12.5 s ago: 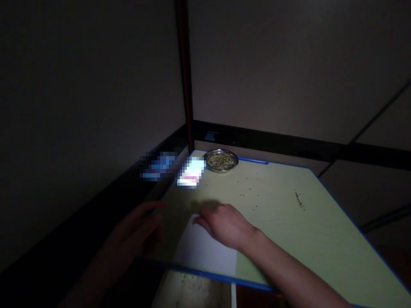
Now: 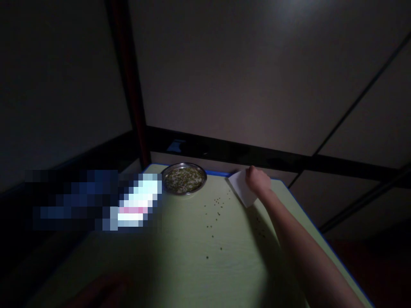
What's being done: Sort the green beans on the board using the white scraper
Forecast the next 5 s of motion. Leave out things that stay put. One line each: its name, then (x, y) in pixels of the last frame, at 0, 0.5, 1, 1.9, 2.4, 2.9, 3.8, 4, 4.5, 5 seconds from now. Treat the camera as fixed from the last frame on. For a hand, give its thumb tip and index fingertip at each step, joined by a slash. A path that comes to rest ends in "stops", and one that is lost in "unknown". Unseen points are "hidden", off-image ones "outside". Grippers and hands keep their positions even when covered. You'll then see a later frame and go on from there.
white paper scraper: (242, 187) (219, 192) (202, 220) (168, 227) (194, 242) (226, 260) (201, 262) (194, 277) outside outside
cluster of loose green beans: (216, 214) (215, 216) (210, 239) (193, 257) (193, 257) (193, 257) (222, 288) (220, 296) outside outside
right hand: (248, 171)/(249, 174) (220, 178)/(225, 180) (199, 199)/(205, 198) (181, 234)/(172, 236) unknown

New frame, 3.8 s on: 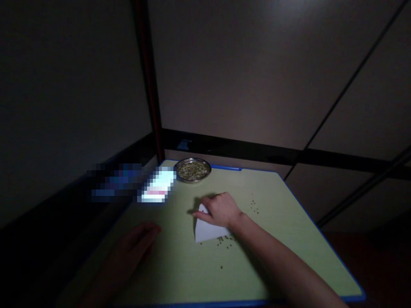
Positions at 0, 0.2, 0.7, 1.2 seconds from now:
white paper scraper: (209, 227) (204, 235) (213, 257) (226, 263)
cluster of loose green beans: (224, 241) (222, 245) (229, 260) (239, 275)
right hand: (192, 215)/(205, 208) (186, 224)/(198, 214) (192, 248)/(203, 233) (208, 243)/(217, 234)

